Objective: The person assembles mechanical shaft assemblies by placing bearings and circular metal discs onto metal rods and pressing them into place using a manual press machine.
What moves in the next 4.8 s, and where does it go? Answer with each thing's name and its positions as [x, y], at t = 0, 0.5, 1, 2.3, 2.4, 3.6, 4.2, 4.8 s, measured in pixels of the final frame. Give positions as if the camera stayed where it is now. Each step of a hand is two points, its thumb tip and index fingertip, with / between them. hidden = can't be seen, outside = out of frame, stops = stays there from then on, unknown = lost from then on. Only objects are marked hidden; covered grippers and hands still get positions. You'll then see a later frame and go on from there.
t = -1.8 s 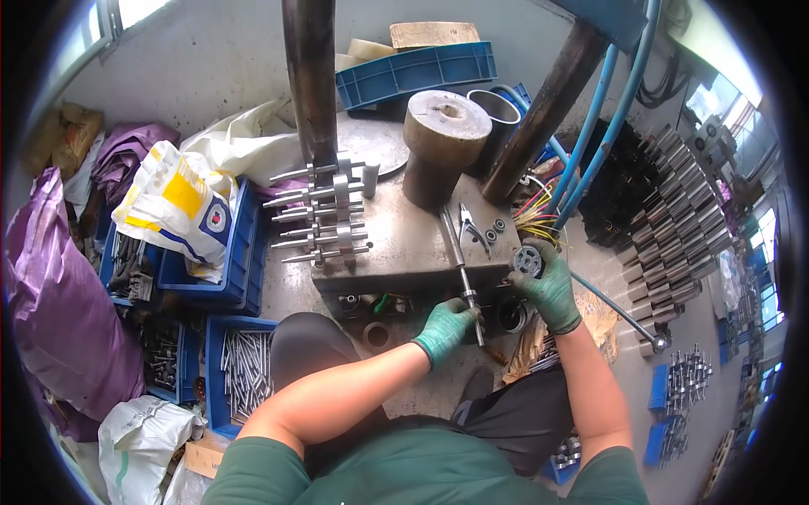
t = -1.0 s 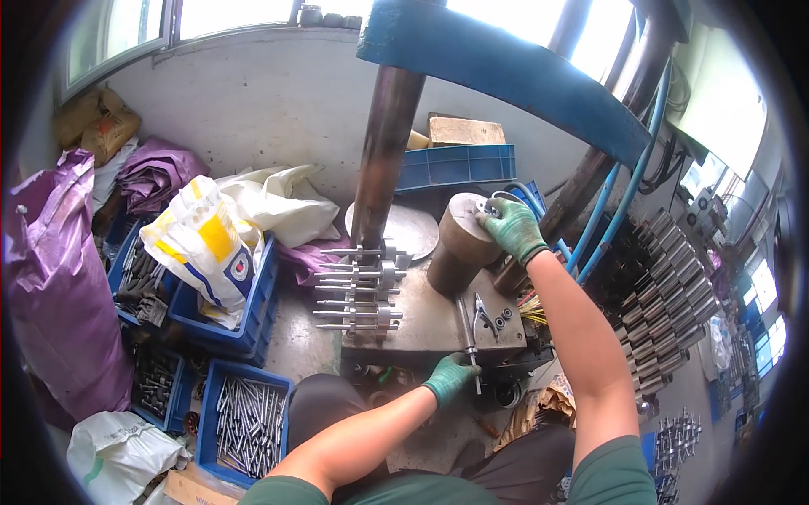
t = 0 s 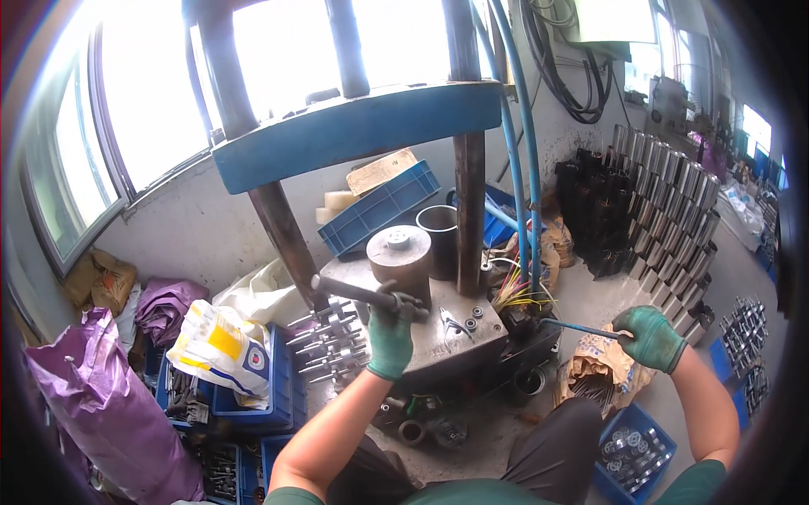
steel shaft with bearing: [407, 307] [369, 222] [382, 222] [390, 209] stops
steel sleeve tube: [351, 292] [323, 190] [369, 166] [381, 159] [380, 159] [379, 165] [381, 171] [379, 172]
blue press lever with ball knob: [590, 331] [609, 273] [595, 280] [571, 346] [571, 347] [567, 316] [569, 339] [572, 344]
left hand: [409, 303]/[395, 284] [364, 212]/[354, 204] [383, 210]/[379, 199] [398, 213]/[394, 214] stops
right hand: [622, 340]/[617, 330] [563, 223]/[586, 186] [585, 234]/[586, 230] [601, 399]/[602, 395] [601, 398]/[603, 394] [612, 294]/[610, 270] [614, 377]/[607, 366] [606, 387]/[604, 381]

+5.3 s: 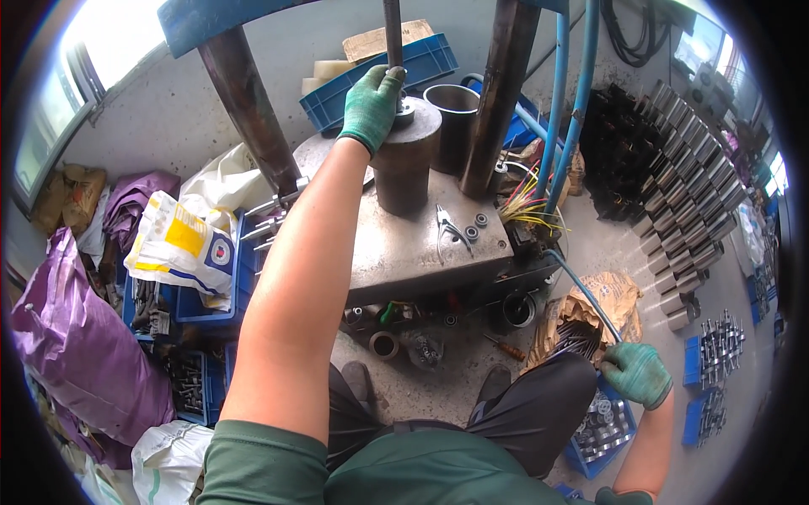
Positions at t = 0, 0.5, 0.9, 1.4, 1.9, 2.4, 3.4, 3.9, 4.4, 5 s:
perforated metal disc: [403, 114] [403, 114] [403, 114] [403, 114] [403, 114] [403, 114] [443, 310] [396, 290] [328, 261] [296, 244]
steel shaft with bearing: [397, 88] [395, 97] [397, 99] [398, 98] [397, 93] [392, 98] [440, 298] [444, 315] [309, 258] [280, 248]
steel sleeve tube: [393, 33] [391, 36] [392, 42] [392, 41] [391, 38] [391, 43] [417, 244] stops
blue press lever with ball knob: [590, 298] [592, 297] [592, 292] [592, 294] [621, 247] [610, 224] [612, 286] stops
left hand: [400, 71]/[400, 77] [397, 75]/[400, 84] [399, 79]/[400, 87] [398, 79]/[400, 84] [395, 73]/[400, 77] [394, 87]/[394, 80] [433, 268]/[446, 277] [454, 321]/[457, 333] [277, 251]/[293, 243] [268, 258]/[271, 255]
right hand: [606, 368]/[609, 365] [609, 363]/[606, 354] [617, 349]/[612, 340] [617, 353]/[611, 342] [674, 188]/[676, 176] [655, 146]/[656, 143] [502, 314]/[501, 300] [495, 324]/[492, 314] [486, 321]/[481, 308] [484, 286]/[478, 274]

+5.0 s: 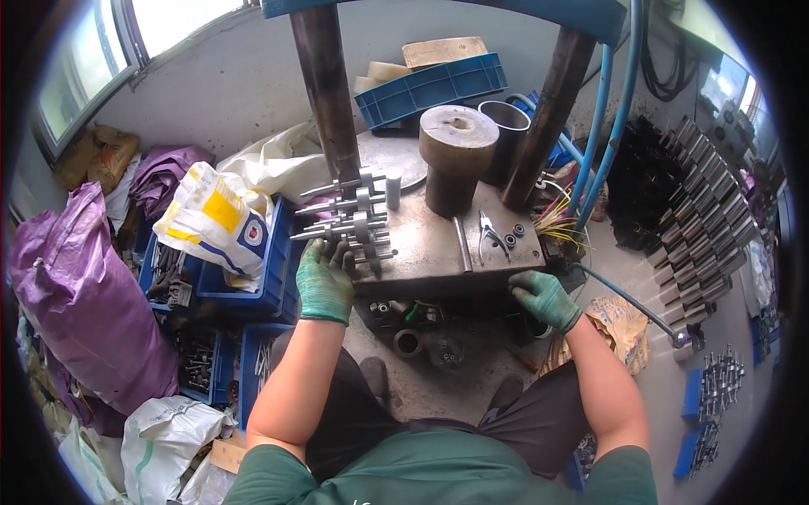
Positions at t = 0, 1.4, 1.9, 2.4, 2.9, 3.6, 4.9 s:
small ball bearing: [511, 240] hidden [532, 255] [538, 264] [530, 256] [519, 265] hidden
thin steel shaft: hidden hidden hidden [245, 319] [495, 274] [505, 292] hidden
left hand: [318, 240]/[320, 238] [306, 408]/[298, 404] [294, 416]/[294, 418] [259, 346]/[257, 309] [498, 299]/[503, 283] [499, 328]/[498, 319] [468, 348]/[477, 336]
right hand: [519, 292]/[514, 280] [542, 261]/[540, 250] [541, 262]/[537, 251] [538, 271]/[533, 252] [532, 263]/[528, 242] [528, 259]/[515, 256] [597, 317]/[604, 296]

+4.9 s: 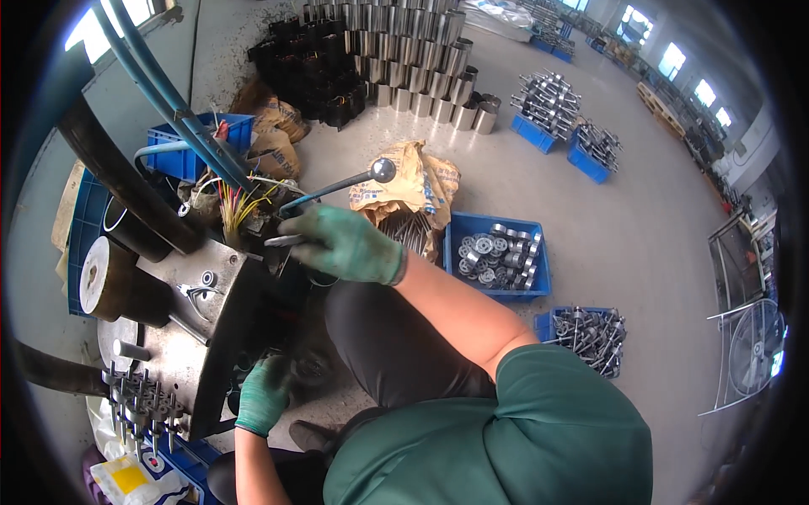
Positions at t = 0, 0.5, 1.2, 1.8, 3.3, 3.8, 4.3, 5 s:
steel sleeve tube: [187, 327] [187, 327] [187, 327] [187, 327] [187, 327] [200, 316] [204, 310] [195, 318]
blue press lever with ball knob: [336, 187] [336, 187] [336, 187] [336, 187] [336, 187] [336, 187] [336, 187] [312, 200]
small ball bearing: hidden hidden hidden hidden [261, 324] [266, 327] [236, 315] [230, 335]
thin steel shaft: hidden hidden hidden hidden [266, 326] [271, 328] [254, 322] [252, 347]
perforated metal disc: hidden hidden hidden hidden [166, 325] [94, 262] [95, 258] [91, 270]
left hand: [287, 373]/[282, 357] [298, 394]/[291, 379] [295, 396]/[287, 384] [297, 397]/[290, 390] [285, 342]/[277, 323] [291, 335]/[293, 329] [254, 320]/[261, 316] [248, 340]/[248, 332]
right hand: [302, 255]/[289, 231] [489, 265]/[488, 259] [474, 256]/[475, 252] [480, 250]/[491, 249] [183, 343]/[165, 296] [105, 274]/[92, 239] [97, 269]/[95, 238] [326, 201]/[309, 188]

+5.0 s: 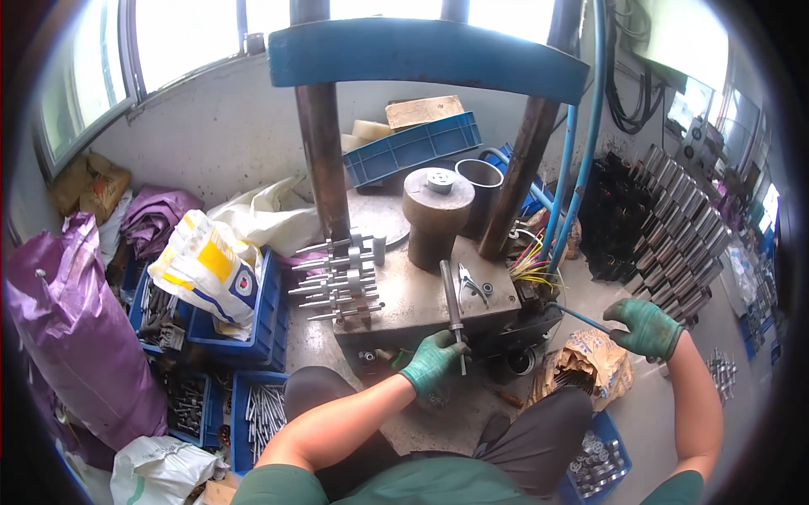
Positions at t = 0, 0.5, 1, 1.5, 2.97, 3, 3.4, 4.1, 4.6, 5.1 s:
steel sleeve tube: [450, 292] [359, 167] [358, 108] [408, 94] [416, 90] [417, 91] [415, 94] [413, 96] [426, 94] [428, 94]
blue press lever with ball knob: [590, 322] [598, 305] [586, 277] [591, 296] [580, 342] [582, 343] [583, 336] [593, 320] [602, 298] [585, 335]
small ball bearing: [456, 327] [424, 199] [402, 143] [427, 135] [430, 130] [432, 131] [429, 133] [426, 137] [432, 137] [436, 138]
thin steel shaft: [460, 350] [438, 210] [414, 162] [428, 160] [430, 145] [432, 146] [429, 148] [427, 152] [432, 153] [436, 154]
left hand: [466, 344]/[468, 340] [436, 200]/[420, 175] [413, 142]/[406, 133] [437, 143]/[430, 133] [439, 150]/[431, 148] [440, 151]/[431, 149] [438, 150]/[430, 148] [440, 149]/[437, 153] [444, 151]/[438, 152] [446, 153]/[440, 157]
right hand: [615, 336]/[609, 319] [639, 274]/[646, 254] [618, 214]/[624, 222] [630, 259]/[631, 256] [601, 397]/[600, 390] [601, 399]/[601, 392] [611, 379]/[607, 369] [635, 315]/[636, 300] [643, 257]/[645, 240] [614, 379]/[609, 366]

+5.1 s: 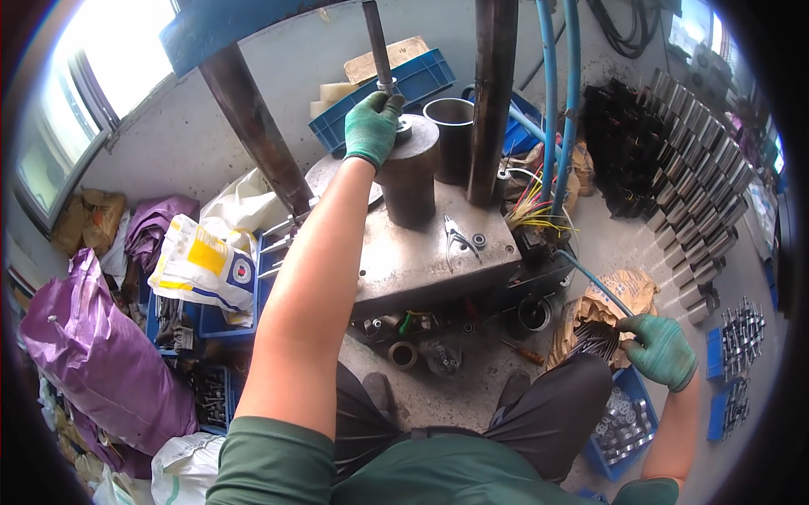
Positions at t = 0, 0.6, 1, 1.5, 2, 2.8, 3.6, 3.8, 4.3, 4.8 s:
steel sleeve tube: [377, 42] [378, 43] [377, 43] [381, 52] [384, 48] [385, 52] [384, 58] stops
blue press lever with ball knob: [599, 285] [598, 286] [597, 291] [601, 281] [619, 235] [599, 290] [597, 293] [597, 287] [598, 291] [602, 283]
right hand: [630, 345]/[624, 327] [628, 350]/[620, 335] [620, 362]/[617, 352] [640, 321]/[637, 302] [659, 174]/[659, 157] [628, 351]/[621, 339] [621, 360]/[618, 355] [628, 344]/[623, 334] [625, 354]/[620, 344] [645, 310]/[641, 297]

